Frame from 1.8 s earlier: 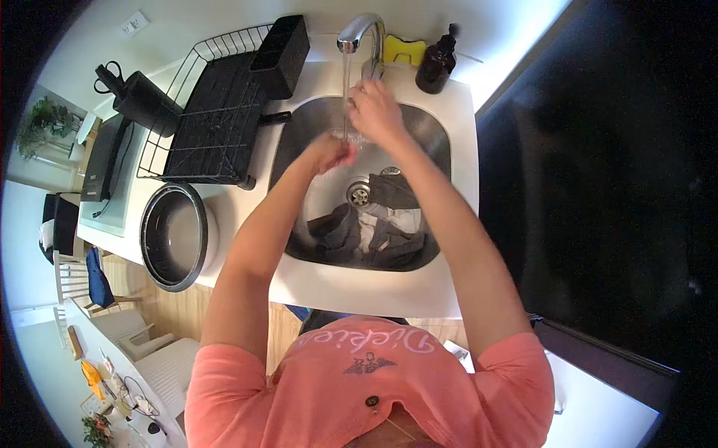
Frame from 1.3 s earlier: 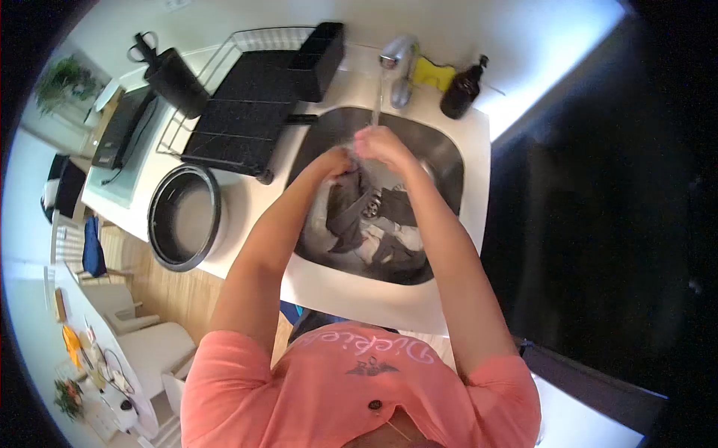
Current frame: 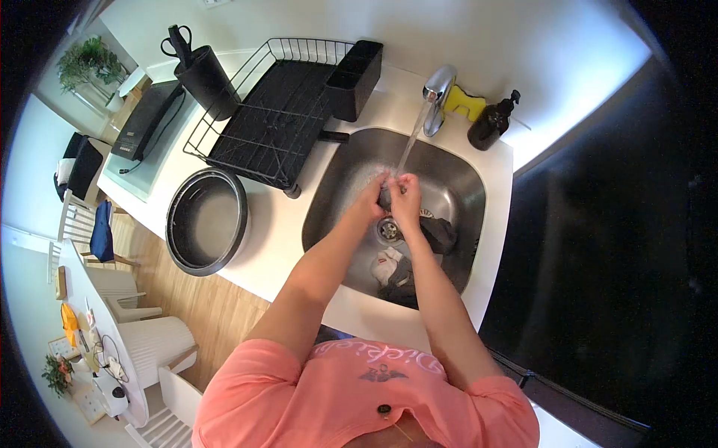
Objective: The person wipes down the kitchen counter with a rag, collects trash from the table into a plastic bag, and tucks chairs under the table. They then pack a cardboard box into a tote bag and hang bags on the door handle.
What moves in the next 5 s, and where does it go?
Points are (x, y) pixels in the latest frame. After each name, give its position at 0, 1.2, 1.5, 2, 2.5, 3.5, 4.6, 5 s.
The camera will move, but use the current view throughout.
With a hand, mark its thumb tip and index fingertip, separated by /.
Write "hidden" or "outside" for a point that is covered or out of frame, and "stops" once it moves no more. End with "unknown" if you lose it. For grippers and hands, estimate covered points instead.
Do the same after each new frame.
gray rag: (387, 197) (416, 232) hidden hidden hidden (148, 398) (130, 422) (118, 430)
left hand: (385, 170)/(397, 181) (424, 225)/(431, 220) (425, 250)/(428, 247) (411, 244)/(407, 239) (402, 254)/(410, 243) (155, 365)/(172, 353) (134, 430)/(137, 425) (120, 431)/(121, 430)
right hand: (392, 179)/(398, 175) (417, 175)/(401, 173) (388, 182)/(384, 194) (365, 202)/(373, 204) (349, 233)/(353, 232) (147, 382)/(151, 377) (104, 352)/(104, 349) (99, 369)/(97, 363)

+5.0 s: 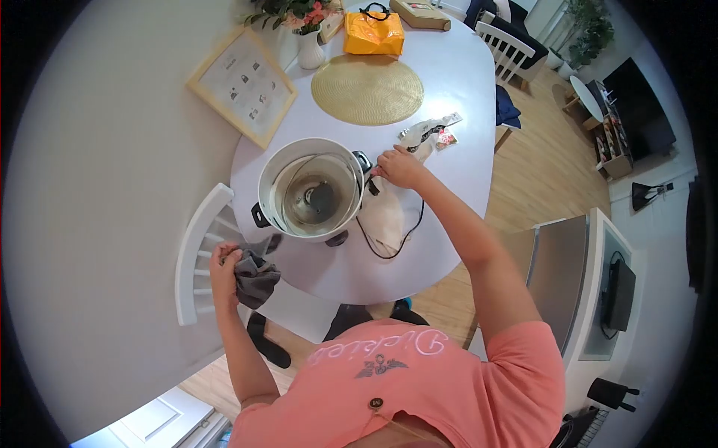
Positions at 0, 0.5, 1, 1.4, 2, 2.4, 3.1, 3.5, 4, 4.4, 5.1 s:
gray rag: (255, 278) (260, 251) (307, 255) (539, 261) (594, 339) (602, 344) (551, 242) (426, 234) (453, 180) (500, 131) (461, 210)
white electric cooker with lid and cord: (311, 192) (311, 192) (401, 203) (606, 277) (614, 363) (611, 368) (600, 369) stops
crumpled cream paper towel: (384, 216) (384, 216) (384, 216) (384, 216) (384, 216) (384, 216) (384, 216) (373, 200) (338, 214) (323, 216) (324, 193)
left hand: (236, 251)/(236, 245) (258, 212)/(261, 211) (343, 209)/(343, 207) (598, 253)/(591, 241) (620, 339)/(616, 335) (623, 343)/(619, 341) (573, 239)/(568, 226) (410, 231)/(400, 212) (372, 238)/(368, 217) (334, 206)/(325, 200) (445, 191)/(444, 164)
right hand: (372, 173)/(380, 162) (357, 157)/(364, 167) (476, 193)/(470, 202) (630, 297)/(623, 298) (614, 383)/(610, 384) (605, 392)/(601, 395) (569, 236)/(564, 219) (442, 257)/(434, 239) (485, 178)/(477, 170) (510, 113)/(509, 118) (535, 349)/(536, 350)

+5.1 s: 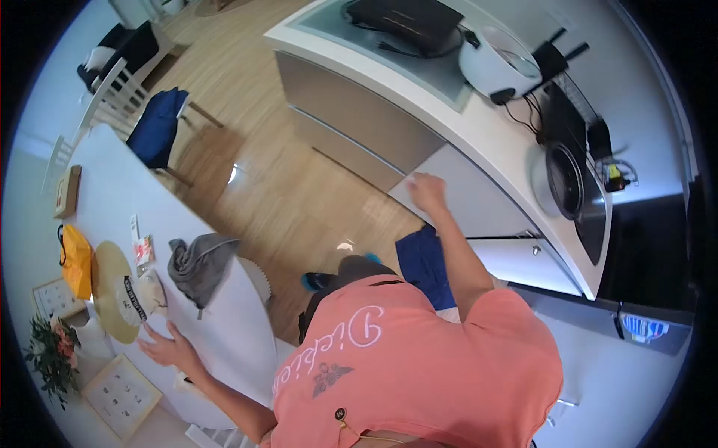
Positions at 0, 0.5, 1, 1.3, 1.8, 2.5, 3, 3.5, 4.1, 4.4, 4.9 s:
white cabinet door: (471, 202) (496, 203) (518, 250) (479, 241) (415, 218) (371, 207) (376, 207) (350, 191) stops
clear plastic bag with green print: hidden hidden hidden hidden hidden (514, 187) (487, 214) (421, 252) (434, 224) (498, 177) hidden
left hand: (165, 321)/(142, 322) (373, 270)/(372, 247) (469, 274)/(465, 258) (449, 272)/(438, 249) (401, 257)/(395, 239) (404, 260)/(390, 236) (408, 269)/(413, 257) (418, 265)/(407, 249) (428, 219)/(417, 207) (416, 212)/(407, 201) (400, 222)/(398, 215)
right hand: (408, 186)/(412, 181) (510, 226)/(521, 210) (479, 266)/(493, 249) (476, 274)/(476, 261) (486, 190)/(507, 188) (516, 202)/(517, 195) (488, 234)/(488, 225) (440, 255)/(451, 240) (446, 239)/(455, 223) (499, 190)/(508, 183) (520, 122)/(520, 117)

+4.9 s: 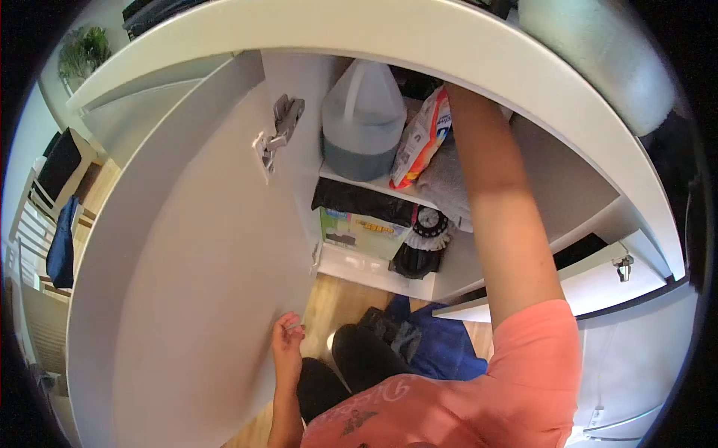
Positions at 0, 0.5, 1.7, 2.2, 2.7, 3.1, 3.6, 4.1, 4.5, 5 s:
white cabinet door: (191, 269) (191, 269) (180, 271) (180, 291) (215, 331) (204, 312) (265, 335) (385, 252) stops
roll of black trash bags: (392, 333) (392, 333) (388, 346) (400, 324) (409, 334) (388, 329) (469, 368) hidden hidden hidden
left hand: (298, 328)/(293, 316) (300, 363)/(295, 349) (183, 439)/(169, 423) (207, 445)/(190, 432) outside outside outside unknown
right hand: (450, 30)/(448, 28) (468, 129)/(468, 111) (377, 335)/(375, 333) (425, 321)/(423, 309) (406, 340)/(428, 323) (386, 335)/(395, 320) (469, 367)/(479, 348) unknown

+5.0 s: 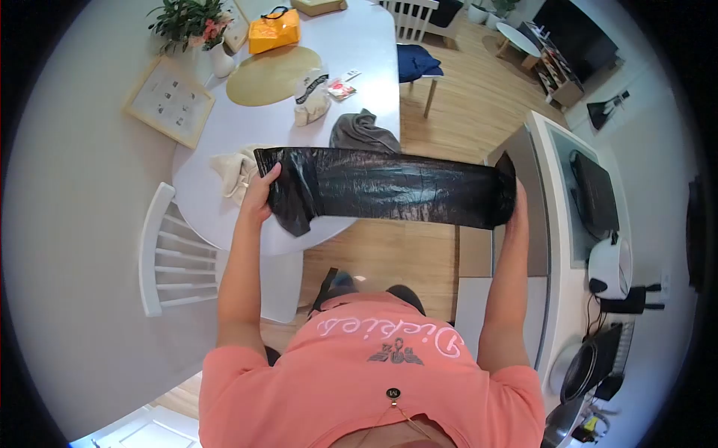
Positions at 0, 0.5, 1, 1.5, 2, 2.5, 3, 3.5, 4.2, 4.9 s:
roll of black trash bags: (292, 188) (274, 180) (261, 176) (251, 189) (274, 154) (282, 156) (276, 179) (279, 174) (275, 148) (275, 148)
single black trash bag: (415, 189) (386, 147) (341, 136) (330, 136) (355, 155) (347, 159) (342, 151) (348, 154) (342, 131) (259, 161)
left hand: (283, 165)/(289, 161) (261, 149)/(264, 148) (238, 147)/(256, 141) (238, 151)/(250, 147) (263, 137)/(267, 142) (270, 128)/(277, 135) (263, 141)/(266, 136) (270, 131)/(270, 140) (260, 109)/(237, 122) (170, 130)/(173, 138)
right hand: (500, 169)/(492, 165) (453, 97)/(445, 99) (324, 106)/(321, 116) (327, 109)/(322, 111) (291, 146)/(294, 146) (330, 128)/(333, 130) (299, 131)/(292, 128) (282, 131)/(286, 136) (321, 110)/(313, 102) (363, 183)/(361, 185)

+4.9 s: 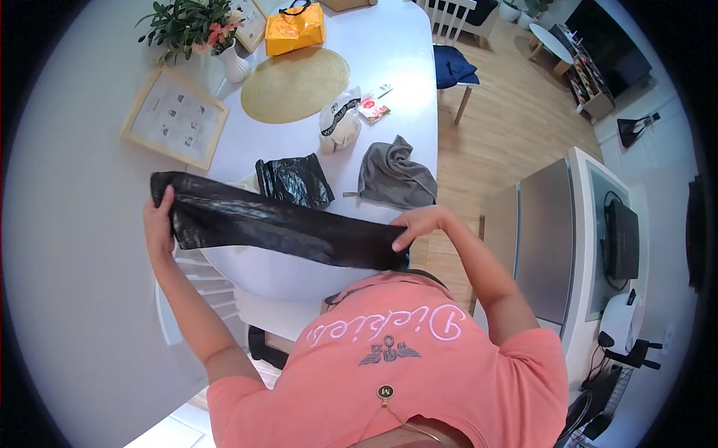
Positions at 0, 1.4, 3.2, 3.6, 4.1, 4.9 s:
single black trash bag: (280, 226) (556, 205) (530, 204) (509, 193) (519, 197) (447, 19)
left hand: (172, 186)/(178, 189) (556, 197)/(559, 195) (522, 151)/(512, 148) (483, 178)/(479, 168) (544, 144)/(543, 148) (388, 14)/(384, 9)
right hand: (397, 251)/(393, 245) (587, 227)/(578, 226) (576, 226)/(580, 220) (519, 259)/(517, 268) (530, 187)/(539, 161) outside

